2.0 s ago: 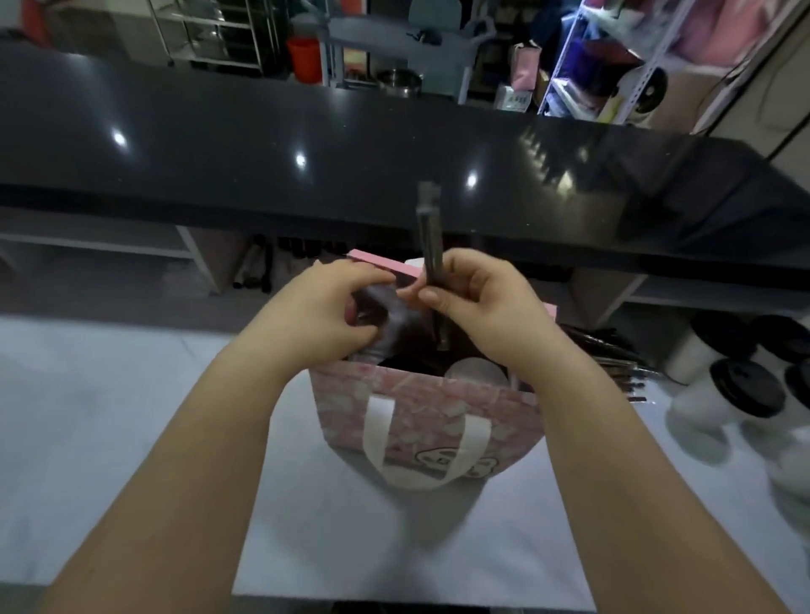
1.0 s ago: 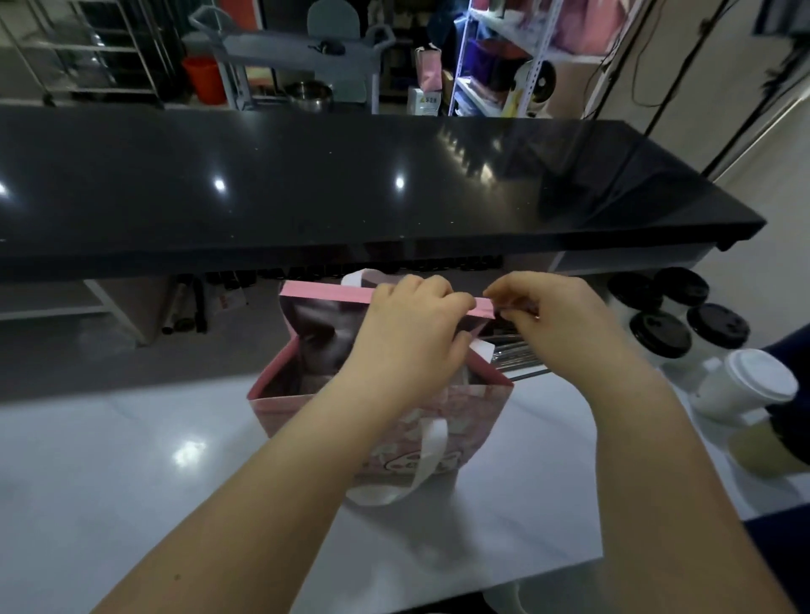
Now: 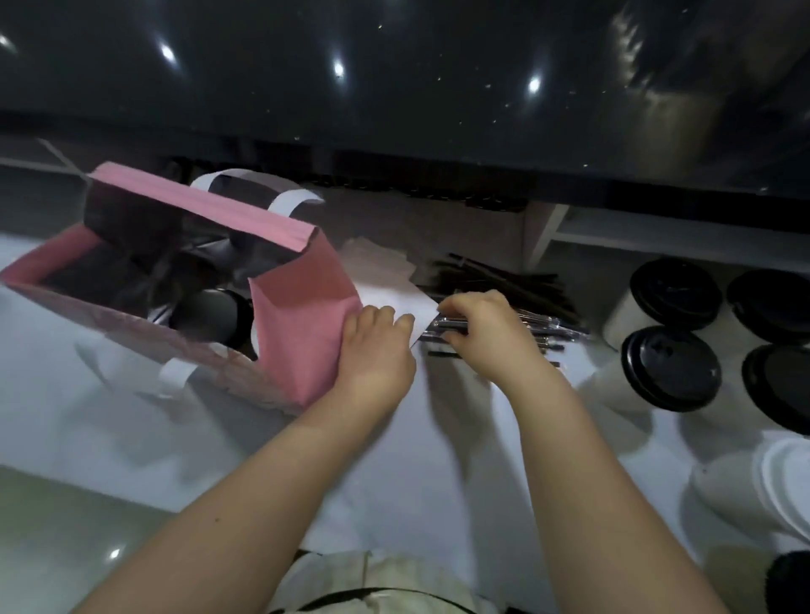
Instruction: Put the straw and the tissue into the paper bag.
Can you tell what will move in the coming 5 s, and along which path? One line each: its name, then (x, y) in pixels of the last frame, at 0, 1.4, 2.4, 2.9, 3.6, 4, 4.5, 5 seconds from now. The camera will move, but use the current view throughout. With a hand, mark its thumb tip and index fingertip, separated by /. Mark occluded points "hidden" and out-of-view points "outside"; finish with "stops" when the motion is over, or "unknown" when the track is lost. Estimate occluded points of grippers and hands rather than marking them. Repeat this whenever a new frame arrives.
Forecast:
white tissue: (386, 289) (358, 274) (288, 157) outside (6, 259) hidden hidden hidden
pink cat-print paper bag: (196, 310) (196, 310) (196, 310) (162, 333) (143, 335) (185, 340) (207, 322) (204, 326)
left hand: (403, 342)/(410, 315) (357, 319)/(359, 285) (236, 188)/(234, 120) (11, 255)/(11, 226) outside outside/(41, 264) (62, 373)/(50, 312) (74, 368)/(59, 327)
right hand: (449, 333)/(440, 308) (377, 283)/(384, 274) (334, 166)/(306, 146) outside (100, 229)/(61, 198) (188, 369)/(226, 308) (192, 381)/(218, 316) (222, 366)/(207, 333)

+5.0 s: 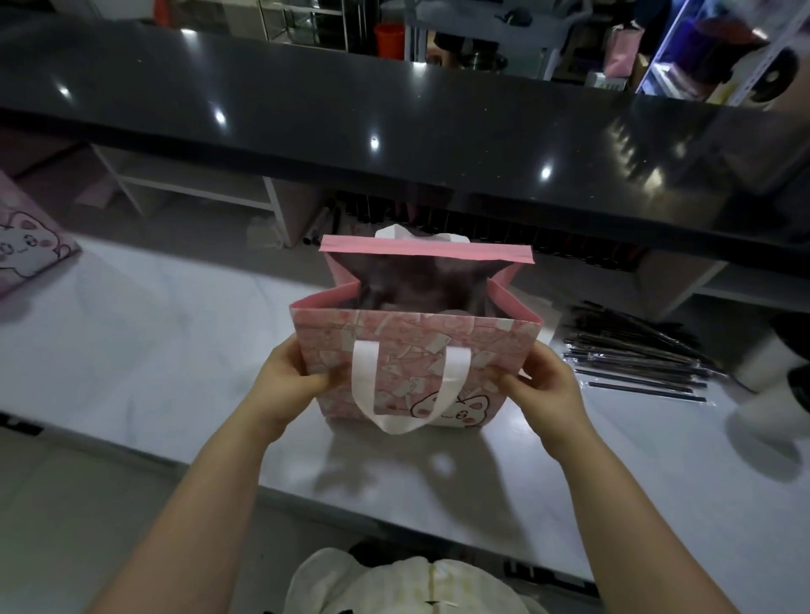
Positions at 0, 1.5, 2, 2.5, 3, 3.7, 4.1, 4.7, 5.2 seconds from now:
left hand: (354, 368)/(345, 331) (325, 313)/(312, 273) (342, 316)/(338, 302) (363, 293)/(356, 270) (340, 285)/(345, 279) (344, 286)/(327, 281) (346, 278)/(338, 253) (327, 285)/(338, 270) (422, 277)/(421, 269)
right hand: (486, 374)/(493, 342) (500, 316)/(495, 300) (499, 314)/(505, 307) (508, 287)/(511, 279) (514, 283)/(517, 278) (512, 278)/(530, 272) (519, 290)/(529, 266) (520, 298)/(507, 285) (446, 282)/(441, 270)

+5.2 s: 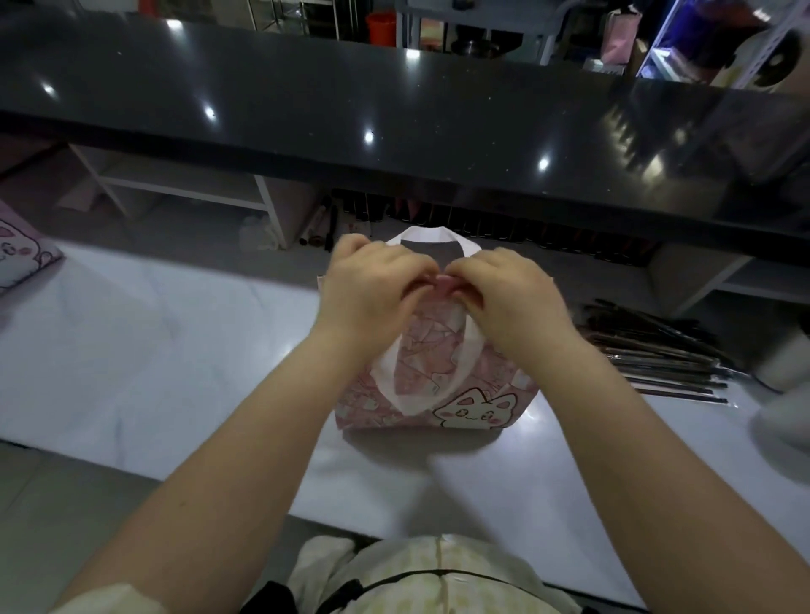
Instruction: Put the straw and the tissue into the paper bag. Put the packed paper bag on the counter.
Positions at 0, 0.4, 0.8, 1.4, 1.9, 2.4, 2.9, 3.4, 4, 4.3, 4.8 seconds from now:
pink cat-print paper bag: (433, 354) (437, 353) (436, 364) (437, 350) (425, 337) (431, 341) (399, 331) (289, 341) outside outside outside
left hand: (430, 283)/(429, 274) (413, 282)/(429, 285) (385, 296)/(402, 298) (341, 282)/(342, 280) (325, 270)/(320, 252) (340, 382)/(340, 371) (326, 407)/(319, 388) (218, 455)/(206, 439) outside unknown
right hand: (456, 286)/(450, 273) (471, 291)/(460, 294) (479, 307)/(471, 313) (512, 279)/(500, 285) (510, 274)/(507, 252) (503, 359)/(512, 353) (470, 388)/(479, 352) (386, 366)/(391, 325) outside outside outside

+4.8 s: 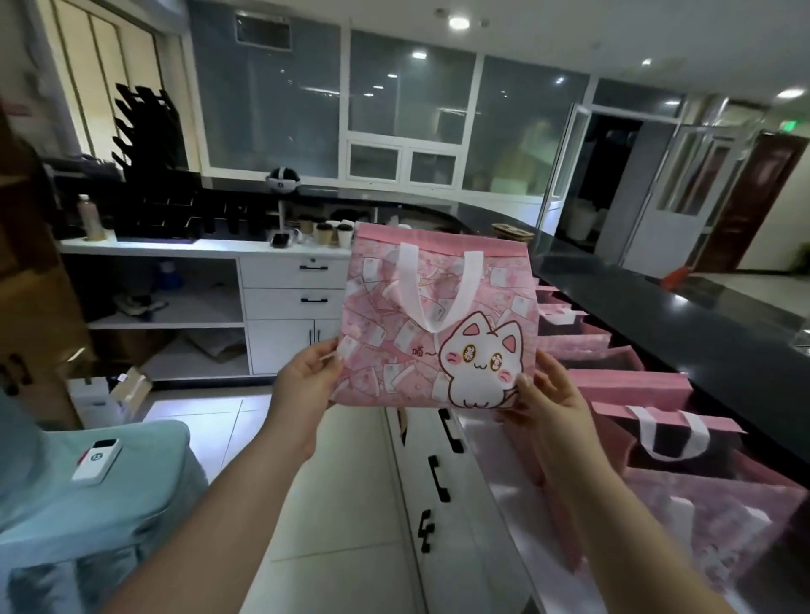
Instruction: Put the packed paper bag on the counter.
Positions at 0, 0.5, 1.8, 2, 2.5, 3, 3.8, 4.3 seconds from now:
pink cat-print paper bag: (437, 319) (443, 215) (565, 220) (595, 237) (608, 258) (593, 256) stops
left hand: (340, 357)/(344, 339) (380, 236)/(382, 226) (535, 227)/(532, 225) (570, 243)/(566, 242) (570, 249)/(567, 238) (561, 253)/(556, 248) (546, 258)/(550, 254) (546, 247)/(562, 243)
right hand: (515, 380)/(524, 349) (494, 251)/(498, 231) (530, 249)/(558, 227) (556, 261)/(588, 246) (575, 255)/(620, 261) (579, 262)/(588, 262) (566, 273)/(575, 275) (552, 256)/(563, 252)

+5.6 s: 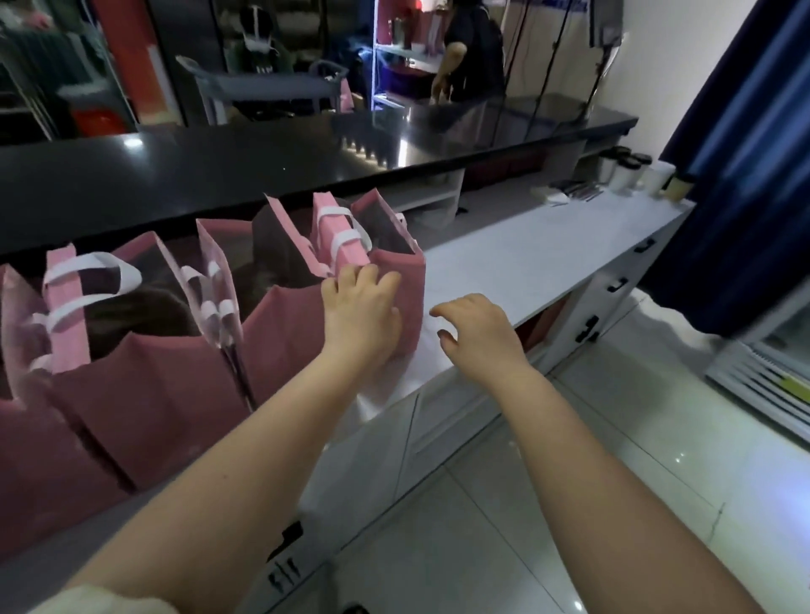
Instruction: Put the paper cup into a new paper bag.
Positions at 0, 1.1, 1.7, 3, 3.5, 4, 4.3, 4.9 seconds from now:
pink cat-print paper bag: (380, 272) (374, 268) (387, 282) (606, 349) (707, 312) (720, 263) (669, 216) (589, 190)
left hand: (387, 308)/(389, 280) (381, 217)/(374, 208) (428, 307)/(413, 295) (568, 332)/(563, 327) (682, 279)/(682, 278) (703, 238)/(705, 235) (655, 196)/(658, 190) (587, 174)/(584, 169)
right hand: (445, 329)/(434, 311) (398, 202)/(372, 182) (414, 222)/(416, 208) (705, 314)/(709, 309) outside (809, 246)/outside (744, 202)/(751, 195) (642, 160)/(646, 155)

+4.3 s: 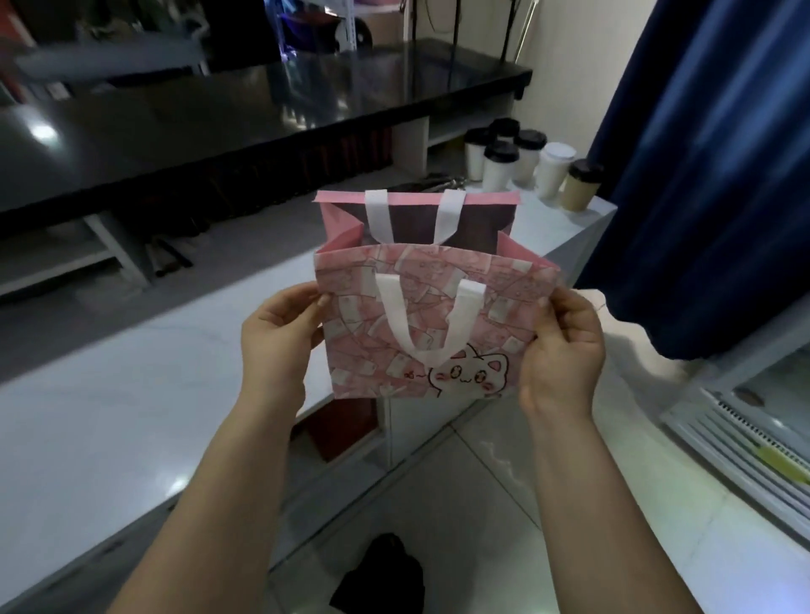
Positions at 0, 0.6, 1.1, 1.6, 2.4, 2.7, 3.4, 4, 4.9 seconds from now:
pink cat-print paper bag: (428, 306) (360, 228) (357, 237) (357, 237) (357, 237) (357, 237) (357, 237) (357, 237) (368, 243)
brown paper cup with black lid: (581, 185) (581, 185) (581, 185) (581, 185) (581, 185) (581, 185) (587, 176) (540, 182) (367, 110)
left hand: (328, 298)/(326, 287) (289, 220)/(283, 211) (346, 275)/(320, 266) (418, 310)/(397, 292) (528, 334)/(506, 317) (573, 263)/(556, 247) (578, 184)/(565, 174) (537, 179)/(524, 166) (341, 167)/(342, 152)
right hand: (537, 300)/(542, 291) (424, 176)/(423, 168) (444, 208)/(447, 195) (449, 279)/(438, 266) (561, 324)/(544, 312) (602, 267)/(590, 255) (597, 185)/(593, 165) (551, 179)/(548, 150) (379, 99)/(353, 43)

